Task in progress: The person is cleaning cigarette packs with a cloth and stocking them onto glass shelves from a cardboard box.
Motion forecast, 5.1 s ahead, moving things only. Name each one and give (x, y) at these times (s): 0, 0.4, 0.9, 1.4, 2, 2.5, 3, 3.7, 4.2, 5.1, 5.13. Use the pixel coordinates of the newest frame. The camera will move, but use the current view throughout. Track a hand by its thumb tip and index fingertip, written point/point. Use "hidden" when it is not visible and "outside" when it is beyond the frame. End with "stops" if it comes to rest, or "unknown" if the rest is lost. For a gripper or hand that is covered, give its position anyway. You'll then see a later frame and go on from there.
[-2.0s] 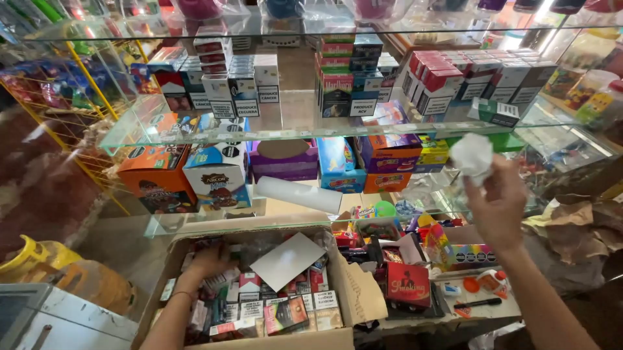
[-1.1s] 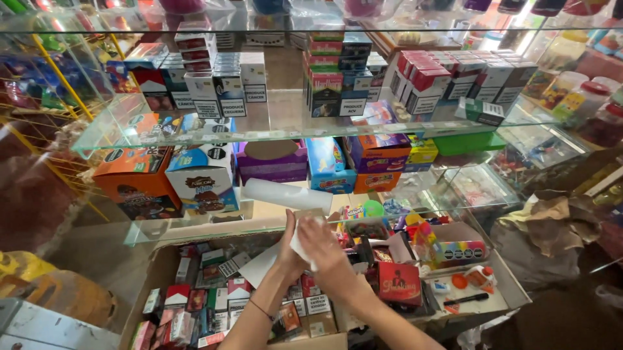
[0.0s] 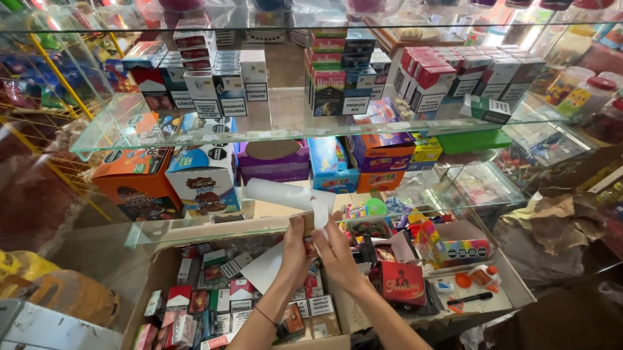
white cleaning cloth: (320, 211) (321, 231) (320, 210) (332, 266) (325, 224) (365, 272) (372, 282) (371, 290) (360, 279) (341, 260) (341, 259)
gold-brown cigarette pack: (307, 228) (307, 227) (309, 230) (320, 227) (321, 231) (313, 219) (318, 225) (337, 233) (354, 240) (536, 83) (533, 82)
left hand: (299, 218)/(318, 218) (295, 216)/(299, 206) (304, 216)/(317, 205) (327, 238)/(317, 210) (332, 237)/(321, 207) (320, 230)/(313, 204) (319, 233)/(319, 210) (400, 273)/(384, 275) (345, 221)/(355, 208) (334, 220)/(359, 223) (334, 219)/(360, 227)
right hand: (312, 231)/(308, 207) (311, 247)/(314, 224) (317, 223)/(307, 212) (323, 244)/(317, 234) (333, 234)/(320, 213) (363, 239)/(349, 244) (321, 236)/(314, 232) (291, 325)/(286, 312) (339, 254)/(347, 218) (514, 95)/(554, 78) (512, 95)/(553, 78)

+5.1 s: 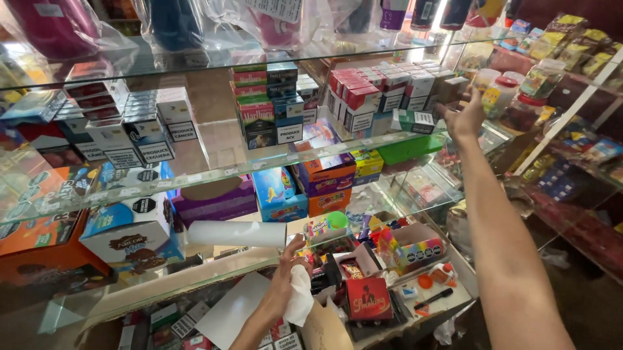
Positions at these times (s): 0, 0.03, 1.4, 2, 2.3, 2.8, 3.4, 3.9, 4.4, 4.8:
white cleaning cloth: (299, 296) (299, 295) (298, 284) (281, 336) (281, 334) (303, 286) (263, 263) (280, 273) (254, 281) (252, 279)
red and white cigarette pack: hidden hidden hidden hidden (150, 315) (248, 264) (257, 263) (248, 261) (248, 256) (247, 254)
left hand: (284, 256)/(313, 250) (284, 255)/(315, 254) (248, 252)/(291, 242) (139, 321)/(133, 320) (153, 329)/(140, 328) (229, 252)/(267, 253) (250, 256)/(268, 240) (232, 253)/(262, 240) (234, 254)/(263, 245) (234, 254)/(259, 246)
right hand: (436, 105)/(465, 87) (434, 104)/(465, 86) (311, 305)/(272, 288) (292, 342)/(258, 332) (271, 343)/(264, 325) (296, 280)/(286, 259) (269, 281)/(253, 250) (291, 290)/(266, 266) (289, 305)/(246, 276) (283, 301)/(242, 277)

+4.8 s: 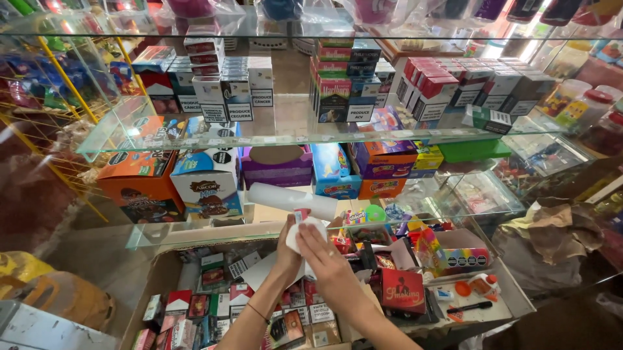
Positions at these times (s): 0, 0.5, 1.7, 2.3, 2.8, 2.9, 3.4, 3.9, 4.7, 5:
white cleaning cloth: (306, 240) (330, 249) (366, 254) (424, 201) (473, 78) (462, 73) (454, 69) (447, 93) (324, 307) (324, 310)
red and white cigarette pack: (302, 219) (305, 229) (326, 236) (392, 174) (461, 60) (448, 58) (434, 57) stops
left hand: (291, 216)/(312, 215) (300, 215)/(308, 213) (334, 242)/(328, 225) (335, 238)/(317, 207) (337, 238)/(319, 208) (336, 237)/(319, 208) (335, 236)/(319, 207) (334, 237)/(326, 215) (226, 278)/(208, 247) (207, 264)/(208, 239)
right hand: (330, 266)/(299, 235) (350, 281)/(324, 243) (350, 249)/(352, 235) (408, 190)/(418, 174) (465, 60)/(474, 53) (474, 67)/(463, 48) (468, 62)/(450, 53) (447, 83)/(435, 78) (311, 308)/(304, 304) (310, 312)/(305, 305)

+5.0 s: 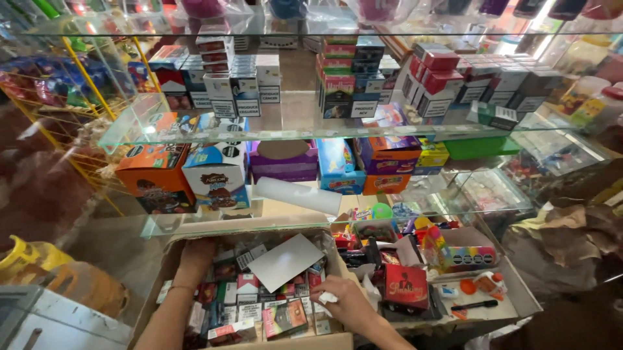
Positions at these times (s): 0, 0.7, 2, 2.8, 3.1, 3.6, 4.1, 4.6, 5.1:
white cleaning cloth: (327, 298) (340, 260) (307, 229) (307, 236) (306, 232) (313, 234) (308, 207) (318, 214) (309, 201)
black and purple cigarette pack: hidden (337, 245) (301, 221) (303, 223) (298, 213) (308, 218) (310, 212) (313, 206) hidden
left hand: (216, 254)/(218, 231) (346, 235)/(335, 202) (292, 204)/(316, 195) (297, 209)/(319, 206) (287, 203)/(302, 198) (294, 204)/(310, 202) (302, 206)/(321, 191) (302, 207)/(318, 190) (311, 211)/(332, 199)
right hand: (313, 300)/(309, 293) (344, 241)/(335, 231) (287, 257)/(308, 209) (293, 260)/(307, 218) (297, 251)/(303, 217) (332, 247)/(316, 223) (296, 237)/(310, 201) (298, 253)/(319, 207) (293, 229)/(308, 192)

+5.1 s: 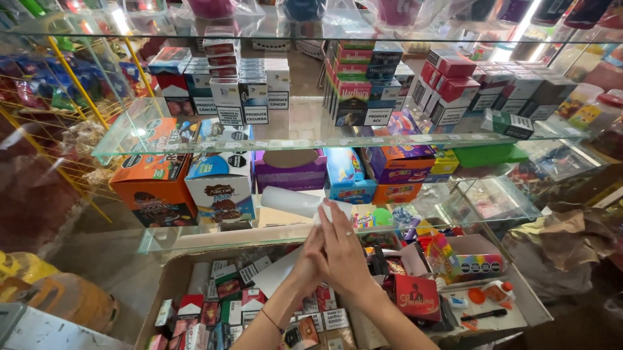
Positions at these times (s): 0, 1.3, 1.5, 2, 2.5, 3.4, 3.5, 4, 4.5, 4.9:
white cleaning cloth: (320, 216) (401, 176) (444, 129) hidden hidden (428, 116) (430, 130) (350, 234) (346, 210) (335, 266)
black and purple cigarette pack: hidden (383, 182) (434, 108) (408, 93) stops
green and white cigarette pack: hidden hidden hidden hidden hidden (246, 268) (265, 268) (339, 217) (330, 223) (323, 227)
left hand: (323, 226)/(343, 213) (329, 238)/(346, 224) (327, 232)/(341, 221) (324, 230)/(344, 226) (362, 272)/(364, 262) (243, 279)/(244, 268) (266, 288)/(263, 261) (320, 211)/(341, 227) (317, 227)/(334, 205) (303, 213)/(332, 210)
right hand: (304, 247)/(319, 207) (397, 186)/(394, 173) (435, 114)/(440, 122) (403, 104)/(405, 106) (413, 94)/(417, 102) (415, 110)/(429, 98) (420, 122)/(431, 113) (317, 271)/(321, 228) (301, 254)/(324, 202) (337, 281)/(323, 259)

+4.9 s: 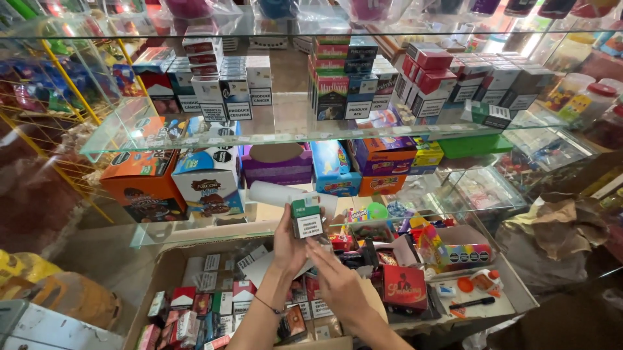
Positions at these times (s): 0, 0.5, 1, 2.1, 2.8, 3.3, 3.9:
white cleaning cloth: (318, 255) (304, 227) (322, 239) (330, 224) (332, 202) (339, 228) (347, 247)
green and white cigarette pack: (308, 218) (309, 218) (310, 217) (314, 207) (316, 231) (318, 225) (328, 224)
left hand: (288, 205)/(317, 201) (315, 208)/(325, 192) (299, 209)/(309, 197) (297, 208)/(311, 196) (316, 214)/(314, 197) (298, 207)/(325, 207) (316, 219)/(326, 206)
right hand: (321, 269)/(306, 248) (288, 247)/(304, 205) (332, 275)/(306, 240) (310, 249)/(296, 224) (314, 210)/(301, 197) (340, 207)/(330, 204) (326, 242)/(347, 207)

